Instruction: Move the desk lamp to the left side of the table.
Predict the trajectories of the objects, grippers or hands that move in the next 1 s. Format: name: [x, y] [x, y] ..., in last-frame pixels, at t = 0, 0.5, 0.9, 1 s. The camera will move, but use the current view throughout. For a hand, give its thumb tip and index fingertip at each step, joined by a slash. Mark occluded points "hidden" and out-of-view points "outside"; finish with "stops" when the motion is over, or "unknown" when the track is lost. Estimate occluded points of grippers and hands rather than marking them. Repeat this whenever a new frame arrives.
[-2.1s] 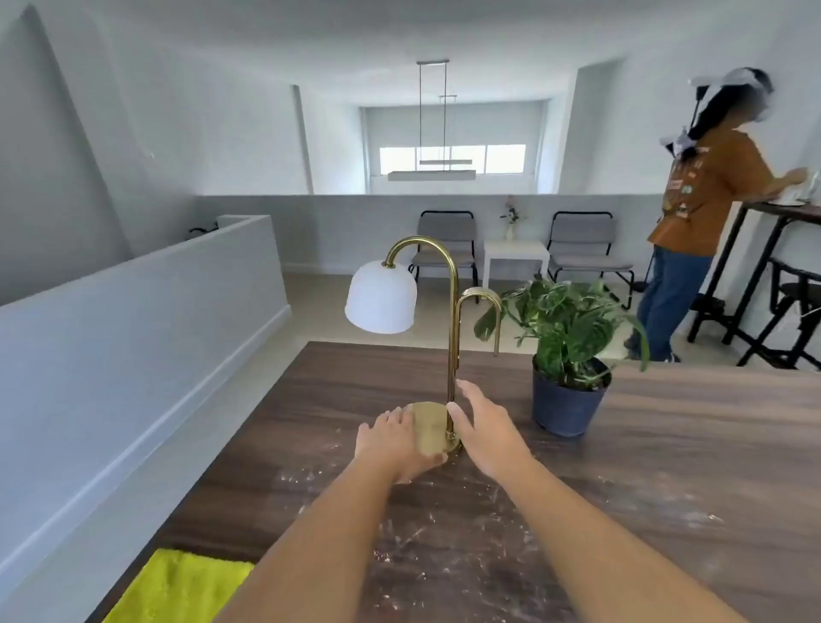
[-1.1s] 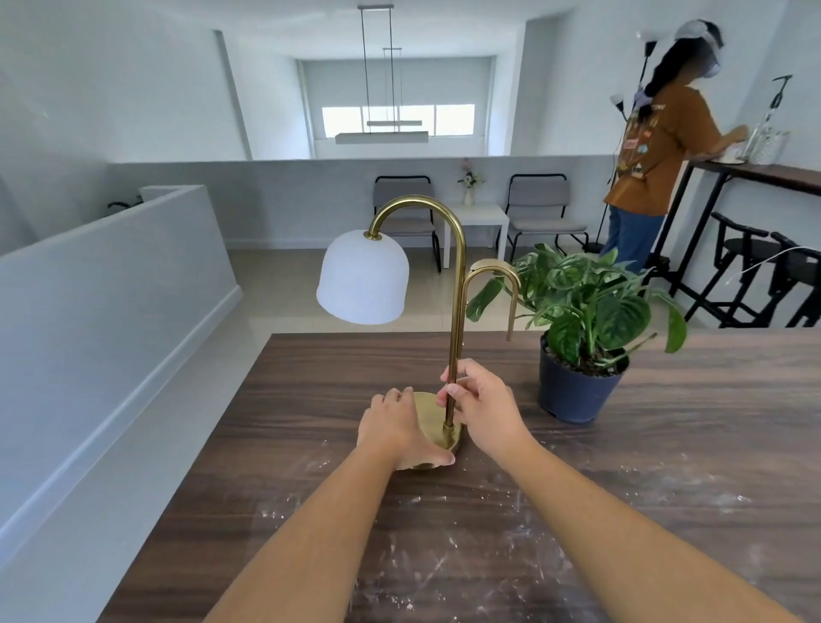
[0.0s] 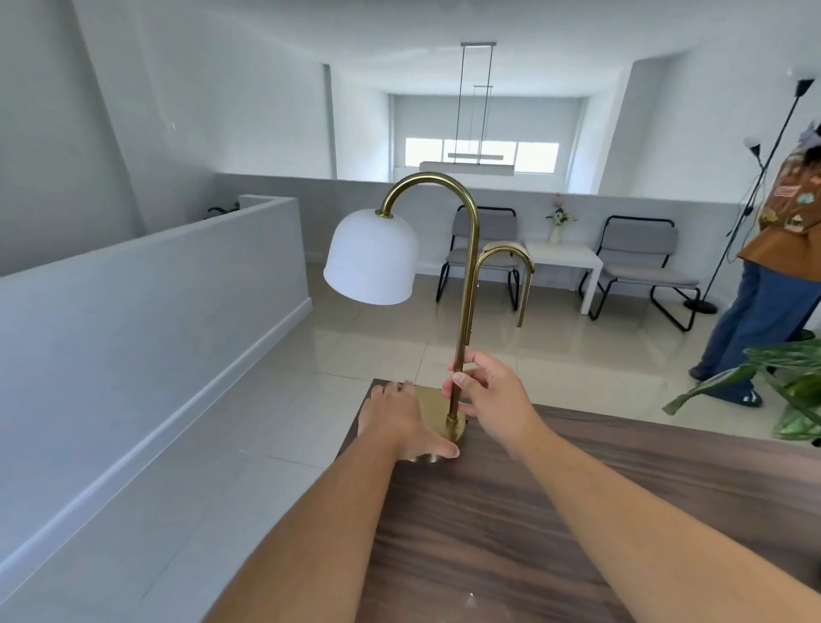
brass desk lamp with white shade: [466, 312] [465, 315] [476, 327] [476, 327]
left hand: [459, 450]/[408, 385] [468, 450]/[417, 366] [687, 583]/[583, 435] outside/[677, 469]
right hand: [458, 375]/[445, 372] [464, 381]/[453, 352] [699, 512]/[680, 433] [820, 591]/[798, 494]

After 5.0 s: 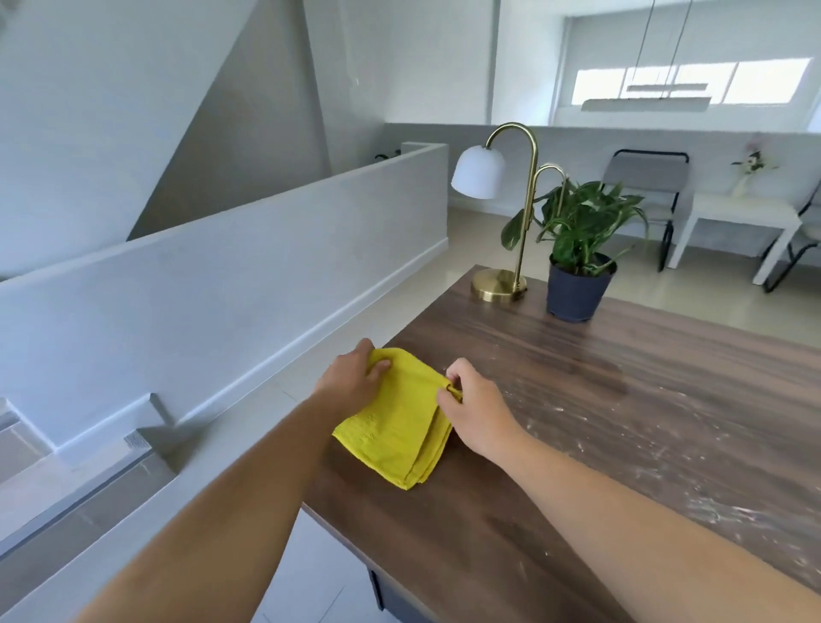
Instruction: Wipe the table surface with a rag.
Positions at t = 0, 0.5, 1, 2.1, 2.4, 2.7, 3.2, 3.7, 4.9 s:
folded yellow rag: [399, 416] [613, 373] [661, 398] [693, 405] outside [650, 417] outside outside [706, 570]
left hand: [386, 356]/[372, 359] [596, 322]/[578, 330] [614, 340]/[605, 328] [589, 348]/[592, 330] [592, 349]/[593, 331] [591, 350]/[592, 332] [609, 353]/[603, 334] [682, 409]/[676, 381] [682, 412]/[675, 382]
right hand: [439, 390]/[448, 389] [678, 346]/[685, 351] [693, 353]/[704, 343] [637, 386]/[650, 360] outside [591, 393]/[611, 368] outside [757, 502]/[772, 461] [630, 534]/[635, 489]

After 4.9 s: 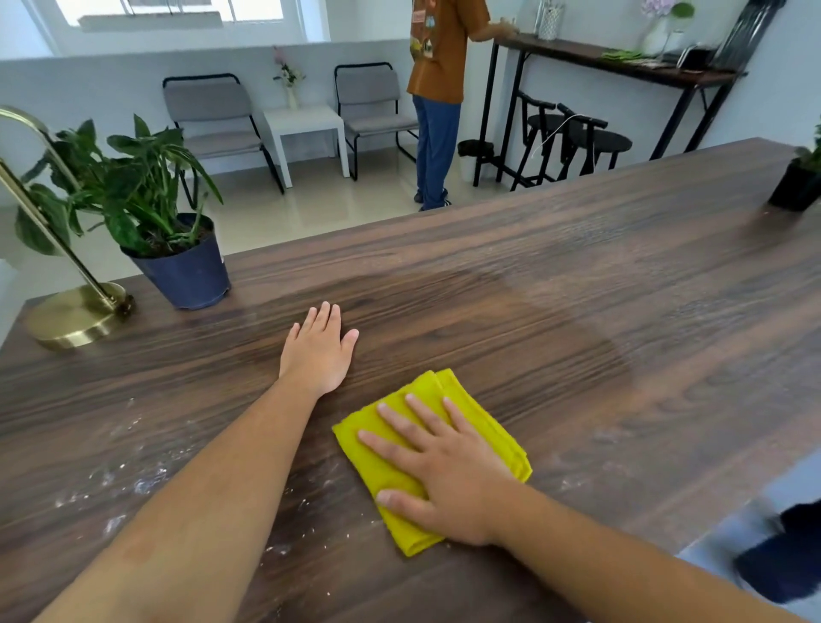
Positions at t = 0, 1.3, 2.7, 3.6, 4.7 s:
folded yellow rag: [430, 456] [531, 571] [286, 614] [392, 620] [146, 517]
left hand: [351, 328]/[333, 304] [431, 386]/[410, 349] [28, 601]/outside [19, 602]/outside [16, 501]/outside
right hand: [374, 490]/[357, 434] [473, 615]/[437, 512] outside/[176, 606] outside/[287, 615] [60, 573]/[52, 509]

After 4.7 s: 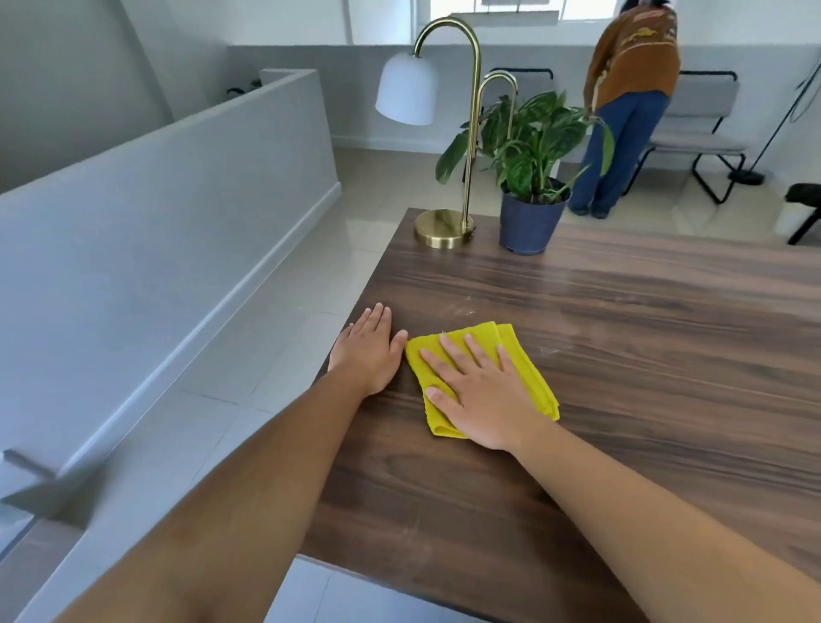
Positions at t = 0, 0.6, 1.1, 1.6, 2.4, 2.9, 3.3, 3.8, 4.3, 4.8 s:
folded yellow rag: [480, 379] [512, 340] [618, 341] [545, 374] [467, 300] [547, 326] [606, 368] [505, 439] [678, 579] [387, 463]
left hand: [401, 329]/[386, 304] [390, 324]/[378, 300] [388, 322]/[377, 299] [386, 323]/[377, 301] [390, 321]/[377, 299] [393, 319]/[380, 299] [390, 340]/[375, 311] [352, 405]/[333, 369] [310, 480]/[286, 434] [276, 485]/[262, 441]
right hand: [429, 382]/[423, 343] [462, 344]/[472, 306] [568, 335]/[573, 302] [511, 394]/[485, 346] [431, 299]/[431, 274] [500, 318]/[517, 290] [553, 363]/[560, 325] [449, 462]/[440, 396] outside/[575, 551] [342, 496]/[308, 456]

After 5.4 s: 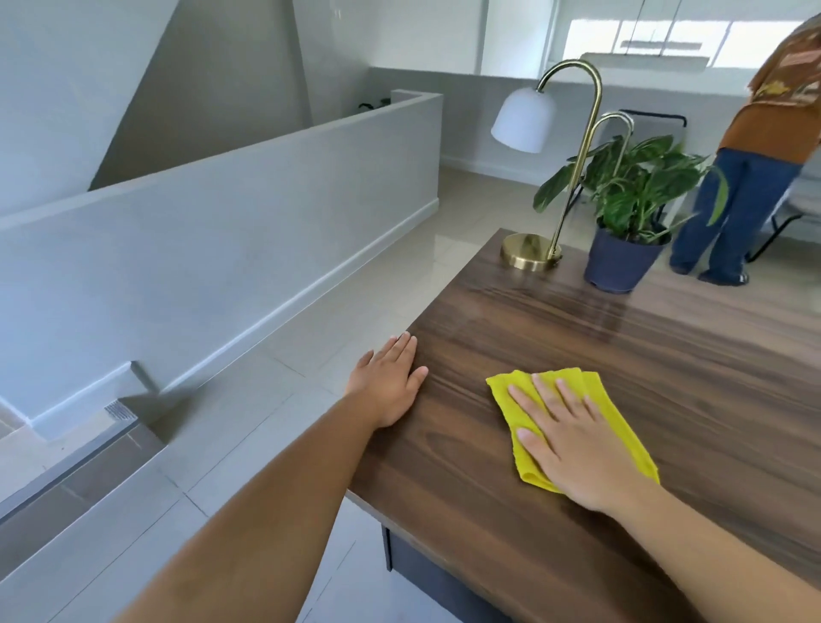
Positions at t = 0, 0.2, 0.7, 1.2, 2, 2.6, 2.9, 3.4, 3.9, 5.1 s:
folded yellow rag: [568, 429] [502, 380] [525, 312] [510, 374] outside outside [737, 554] outside [612, 597] outside
left hand: [422, 364]/[413, 333] [431, 343]/[424, 315] [430, 335]/[423, 305] [429, 334]/[422, 306] [453, 342]/[451, 313] [602, 408]/[584, 368] [604, 414]/[586, 372] [603, 417]/[585, 375] [602, 417]/[584, 376] [606, 416]/[590, 373]
right hand: [529, 431]/[513, 380] [458, 365]/[457, 333] [487, 291]/[492, 274] [465, 348]/[471, 317] [772, 409]/[813, 394] outside [734, 545]/[750, 490] outside outside/[636, 547] outside

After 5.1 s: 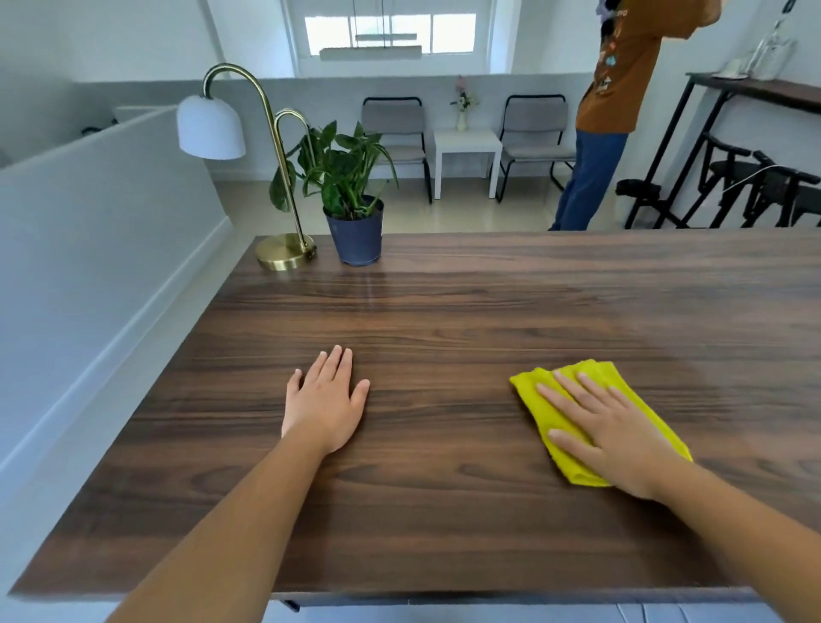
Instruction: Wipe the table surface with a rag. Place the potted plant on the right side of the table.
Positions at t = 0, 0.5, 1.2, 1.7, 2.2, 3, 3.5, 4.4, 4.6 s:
leafy plant in dark blue pot: [349, 195] [349, 195] [349, 195] [349, 195] [349, 195] [379, 178] [484, 212] [496, 240] [496, 240]
folded yellow rag: [594, 421] [493, 315] [463, 430] [454, 430] stops
left hand: [362, 375]/[346, 344] [361, 371]/[345, 339] [362, 376]/[345, 346] [381, 351]/[349, 312] [354, 247]/[328, 225] [383, 233]/[359, 202] [474, 277]/[450, 237] [436, 311]/[411, 268] [366, 314]/[337, 269]
right hand: [554, 434]/[536, 385] [443, 313]/[457, 287] [407, 448]/[418, 385] [472, 307]/[469, 284] [388, 226]/[399, 210] [401, 231]/[409, 198] [499, 275]/[505, 232] [467, 329]/[477, 312] [398, 313]/[405, 292]

